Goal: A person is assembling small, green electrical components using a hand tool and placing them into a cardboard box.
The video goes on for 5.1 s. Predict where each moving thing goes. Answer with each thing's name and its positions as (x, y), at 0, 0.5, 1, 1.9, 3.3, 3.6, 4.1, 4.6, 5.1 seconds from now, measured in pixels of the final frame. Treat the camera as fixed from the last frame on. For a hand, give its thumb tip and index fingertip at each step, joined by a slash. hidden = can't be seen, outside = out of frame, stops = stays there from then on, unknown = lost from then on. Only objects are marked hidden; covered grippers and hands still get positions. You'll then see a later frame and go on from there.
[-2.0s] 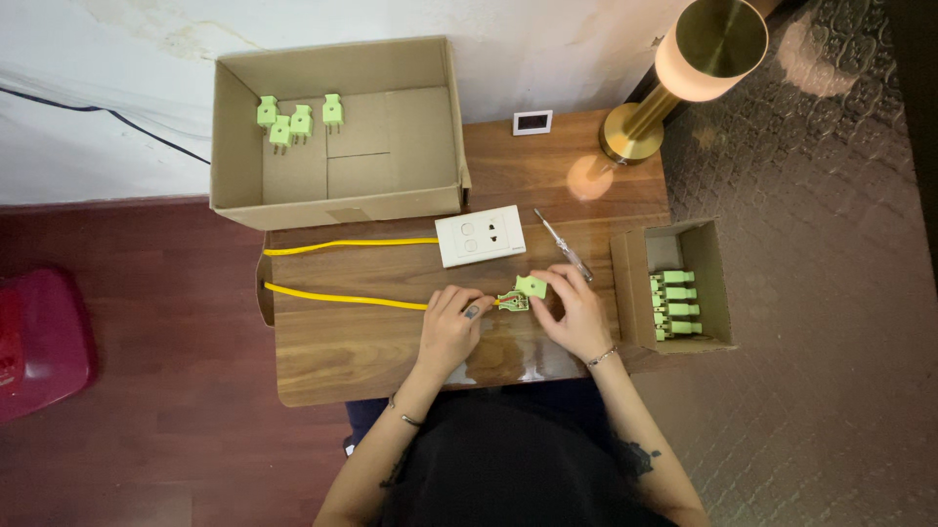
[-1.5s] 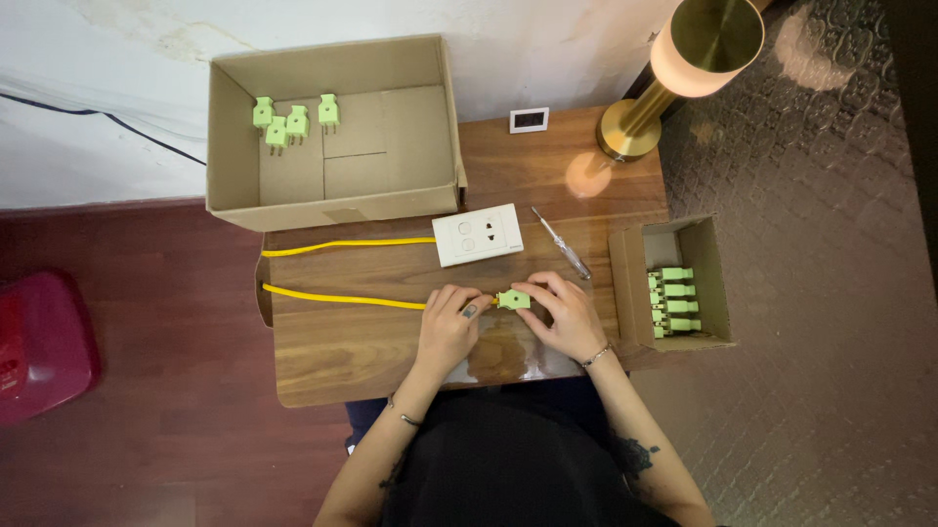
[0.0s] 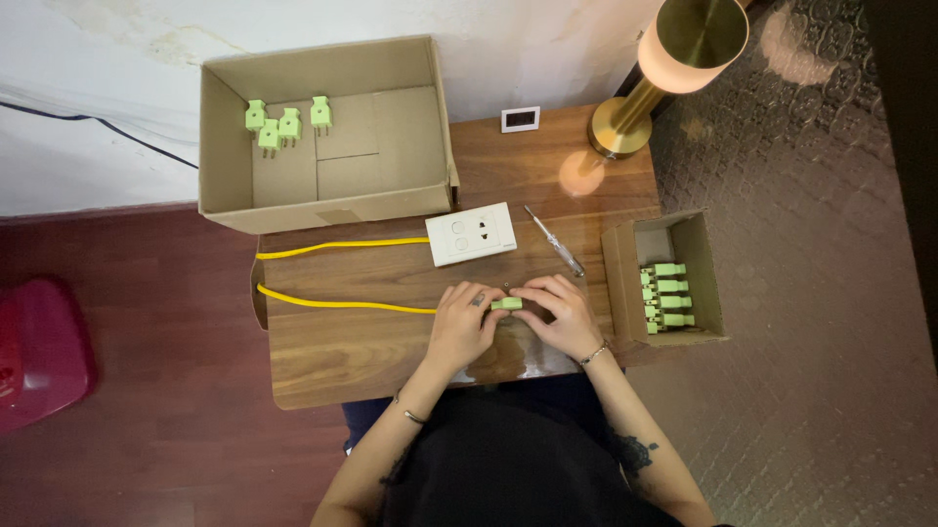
left hand: (505, 313)/(503, 299) (504, 309)/(505, 308) (501, 317)/(503, 314) (503, 289)/(496, 286) (504, 313)/(499, 306) stops

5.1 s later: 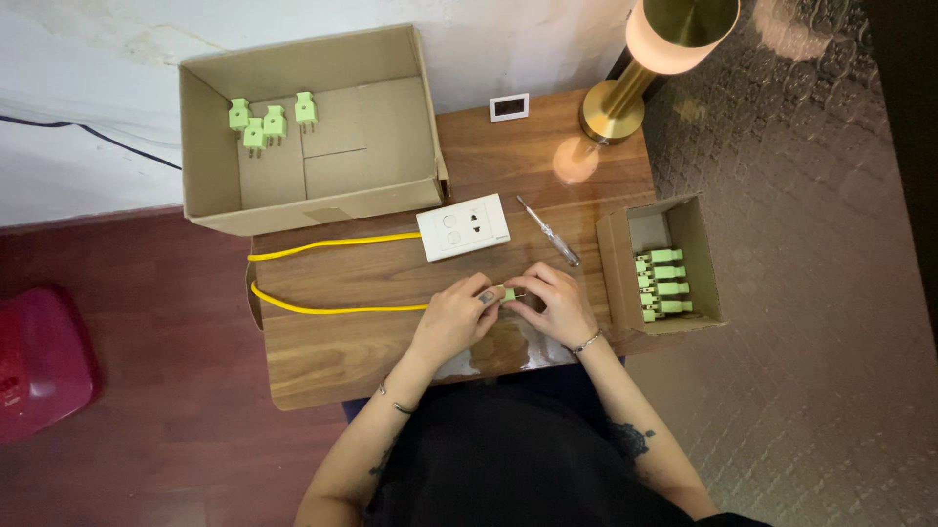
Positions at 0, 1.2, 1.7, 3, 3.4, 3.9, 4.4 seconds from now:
green plug body: (507, 294) (506, 295) (504, 297) (502, 268) stops
left hand: (495, 309)/(489, 307) (492, 303)/(496, 300) (489, 310)/(492, 305) (498, 282)/(496, 270) (502, 284)/(500, 270) (506, 287)/(503, 272) (498, 281)/(497, 267)
right hand: (507, 302)/(508, 285) (504, 302)/(508, 285) (505, 310)/(507, 287) (521, 281)/(520, 279) (520, 279)/(521, 279) (513, 279)/(517, 278) (520, 264)/(524, 259)

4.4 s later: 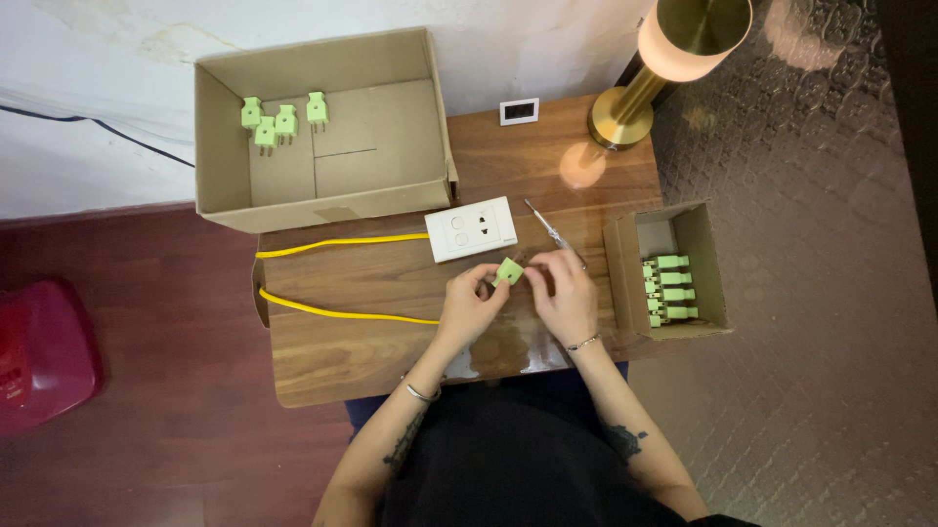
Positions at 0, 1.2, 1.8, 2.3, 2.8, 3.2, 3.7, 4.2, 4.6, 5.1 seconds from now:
clear-handled screwdriver: (555, 236) (551, 294) (544, 294) stops
right hand: (527, 268)/(532, 264) (560, 310)/(561, 299) (552, 309)/(551, 297) (552, 313)/(553, 300) (545, 300)/(557, 296) (541, 307)/(542, 295) (542, 306)/(546, 286) (544, 303)/(545, 300) (538, 302)/(546, 293) (547, 299)/(548, 295)

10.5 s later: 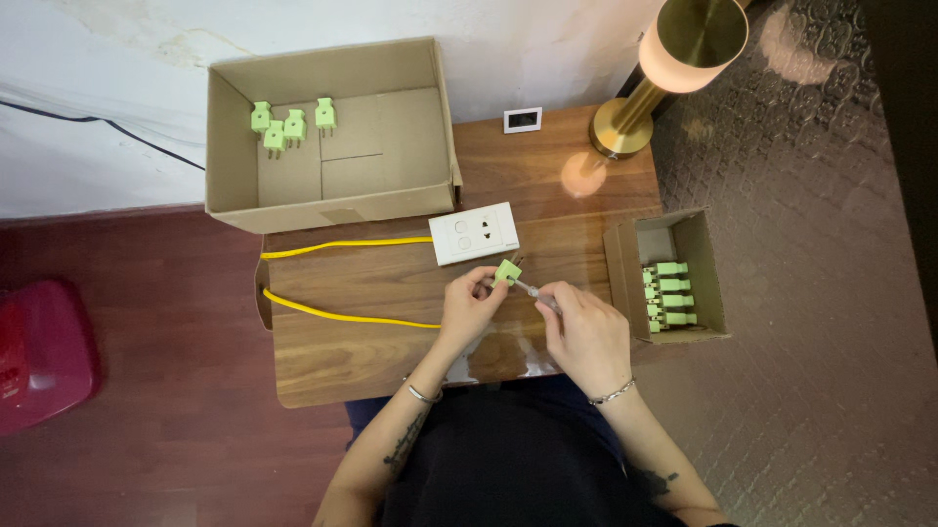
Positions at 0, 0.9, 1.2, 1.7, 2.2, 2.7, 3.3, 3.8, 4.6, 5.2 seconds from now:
green plug body: (507, 272) (507, 273) (507, 272) (506, 273) (506, 271) (508, 273) (505, 270) (506, 269) (505, 282) (494, 222)
clear-handled screwdriver: (545, 299) (544, 299) (544, 299) (544, 298) (545, 294) (544, 295) (565, 283) (564, 243) stops
yellow plug cable: (371, 319) (372, 320) (372, 320) (372, 319) (371, 320) (372, 320) (372, 320) (373, 319) (374, 318) (379, 268)
left hand: (503, 285)/(502, 274) (504, 286)/(504, 274) (504, 286)/(504, 274) (505, 285)/(505, 273) (502, 284)/(503, 272) (504, 285)/(505, 273) (501, 283)/(500, 270) (503, 283)/(502, 271) (508, 292)/(503, 286) (477, 273)/(478, 266)
right hand: (541, 308)/(544, 300) (540, 309)/(544, 302) (540, 308)/(543, 301) (542, 308)/(547, 301) (540, 302)/(548, 297) (535, 294)/(552, 303) (571, 290)/(574, 285) (561, 261)/(570, 262) (517, 287)/(504, 276) (485, 232)/(483, 218)

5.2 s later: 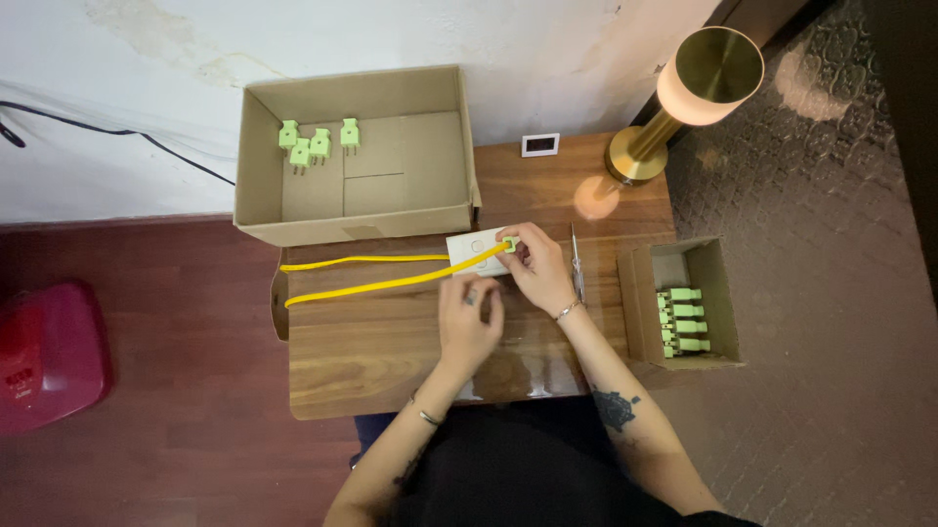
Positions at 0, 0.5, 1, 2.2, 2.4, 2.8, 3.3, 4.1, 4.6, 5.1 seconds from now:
left hand: (492, 293)/(494, 286) (491, 267)/(471, 245) (490, 268)/(481, 238) (490, 267)/(482, 241) (490, 268)/(480, 240) (488, 267)/(478, 242) (481, 256)/(471, 238) stops

